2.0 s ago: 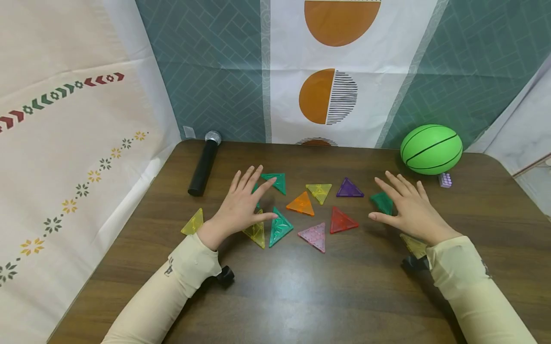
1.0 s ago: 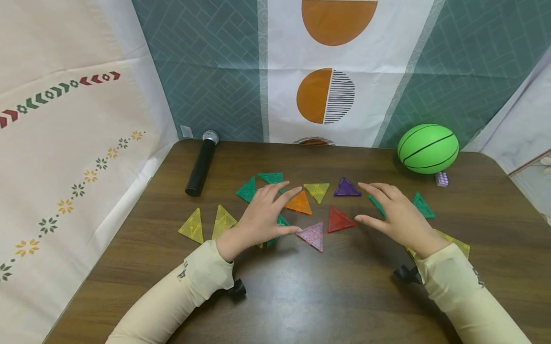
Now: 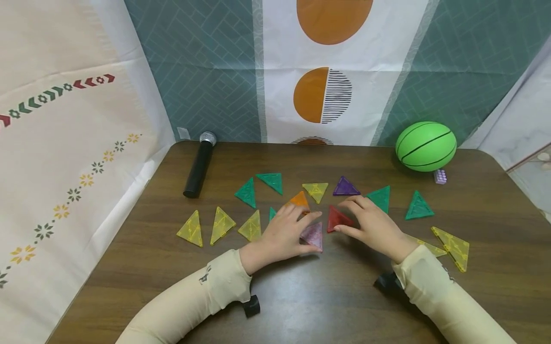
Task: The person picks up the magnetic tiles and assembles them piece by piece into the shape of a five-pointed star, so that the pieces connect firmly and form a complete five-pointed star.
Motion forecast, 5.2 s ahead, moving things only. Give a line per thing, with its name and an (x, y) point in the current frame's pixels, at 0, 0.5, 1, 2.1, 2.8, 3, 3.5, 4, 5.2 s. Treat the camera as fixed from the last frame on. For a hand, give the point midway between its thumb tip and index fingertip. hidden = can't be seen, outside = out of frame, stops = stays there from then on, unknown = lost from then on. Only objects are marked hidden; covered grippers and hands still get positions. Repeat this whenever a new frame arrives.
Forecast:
red triangle tile: (336, 219) (335, 223) (335, 223) (329, 237) stops
right hand: (335, 217) (330, 221) (333, 227) (325, 241) (332, 227) (339, 208) (340, 186) (336, 187) (339, 198)

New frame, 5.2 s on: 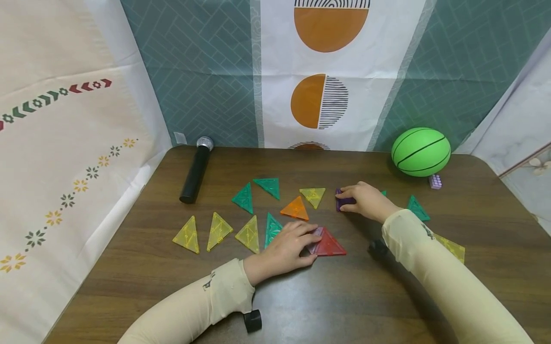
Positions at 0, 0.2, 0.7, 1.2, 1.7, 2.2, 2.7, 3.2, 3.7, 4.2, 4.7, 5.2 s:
purple triangle tile: (343, 200) (345, 201) (347, 211) (347, 220) (342, 231) (340, 235) stops
orange triangle tile: (295, 208) (295, 208) (295, 208) (295, 208) (295, 208) (295, 208) (295, 208) (299, 208) (300, 208) (302, 212) (308, 218) (309, 217)
left hand: (318, 248) (317, 248) (317, 248) (317, 248) (317, 248) (318, 248) (312, 231) (302, 222) (301, 223) (303, 226) (306, 228) (309, 232)
right hand: (336, 203) (335, 206) (339, 217) (340, 227) (336, 237) (332, 241) stops

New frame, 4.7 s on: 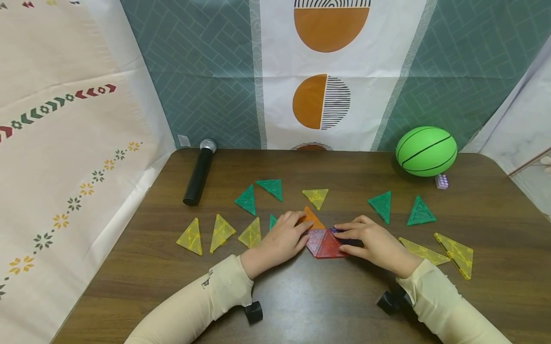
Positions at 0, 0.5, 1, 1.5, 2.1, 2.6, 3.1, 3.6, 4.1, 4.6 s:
small yellow triangle tile: (316, 197) (316, 197) (316, 197) (316, 197) (315, 197) (314, 198) (316, 198) (324, 201) (330, 206) (333, 212)
left hand: (309, 230) (311, 233) (320, 244) stops
right hand: (335, 242) (335, 242) (334, 232) (323, 203) (313, 197) (311, 201) (314, 203) (320, 207) (328, 211) (333, 216)

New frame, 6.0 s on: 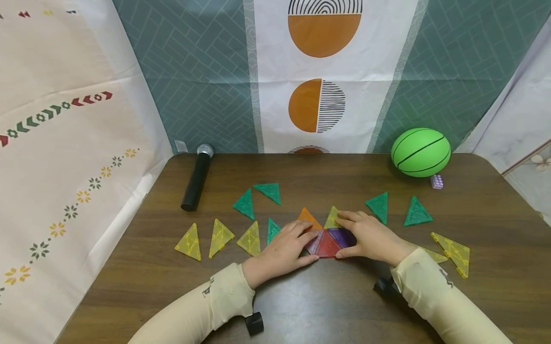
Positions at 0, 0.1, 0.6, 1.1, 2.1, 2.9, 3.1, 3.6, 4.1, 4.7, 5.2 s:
pink triangle tile: (313, 244) (313, 242) (312, 238) (311, 235) stops
yellow right-triangle tile: (220, 236) (220, 236) (220, 236) (220, 236) (220, 236) (220, 236) (220, 236) (220, 236) (216, 240) (213, 243) (209, 246)
left hand: (317, 245) (317, 244) (313, 239) (313, 236) (282, 229) (229, 234) (218, 236) (206, 243) (201, 246) (206, 245) (210, 247)
right hand: (333, 237) (333, 237) (331, 231) (330, 228) (296, 215) (245, 228) (235, 234) (224, 244) (223, 250) unknown

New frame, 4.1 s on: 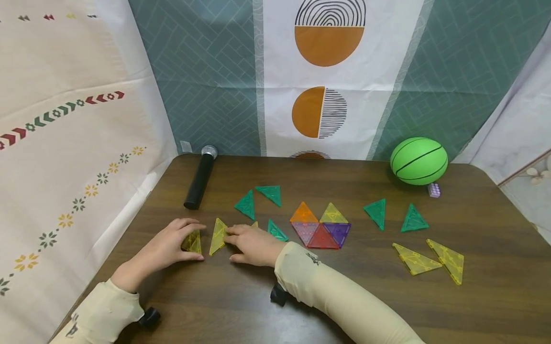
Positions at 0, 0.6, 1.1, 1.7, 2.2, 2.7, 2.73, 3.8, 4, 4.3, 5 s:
yellow right-triangle tile: (218, 236) (216, 237) (213, 239) (205, 242) stops
yellow right-triangle tile: (255, 226) (255, 226) (255, 226) (255, 226) (255, 226) (246, 245) (247, 245) (256, 244) (257, 245) (257, 245) (255, 240)
green triangle tile: (275, 230) (275, 230) (275, 230) (275, 230) (275, 230) (272, 240) (272, 240) (269, 242) stops
left hand: (202, 243) (207, 243) (211, 245) (233, 235) (250, 235) (259, 244) (259, 245) (262, 247) (262, 248) (262, 249) (255, 217)

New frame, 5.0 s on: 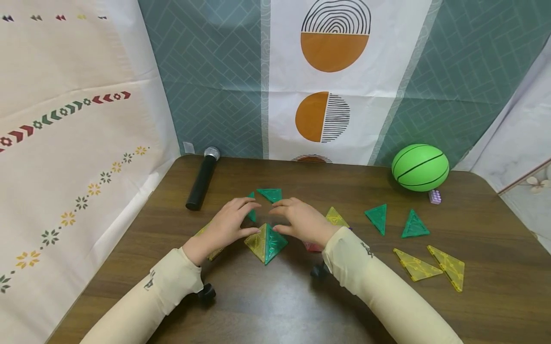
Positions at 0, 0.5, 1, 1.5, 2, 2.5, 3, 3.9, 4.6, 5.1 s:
green triangle tile: (252, 211) (251, 210) (249, 209) (250, 208) (256, 209) (261, 209) (264, 205) (258, 205) stops
left hand: (257, 220) (257, 210) (255, 210) (256, 210) (261, 209) (264, 210) (270, 202) (324, 205) (371, 240) (400, 264)
right hand: (268, 222) (268, 199) (270, 198) (270, 201) (270, 206) (268, 208) (272, 202) (332, 205) (394, 234) (428, 253)

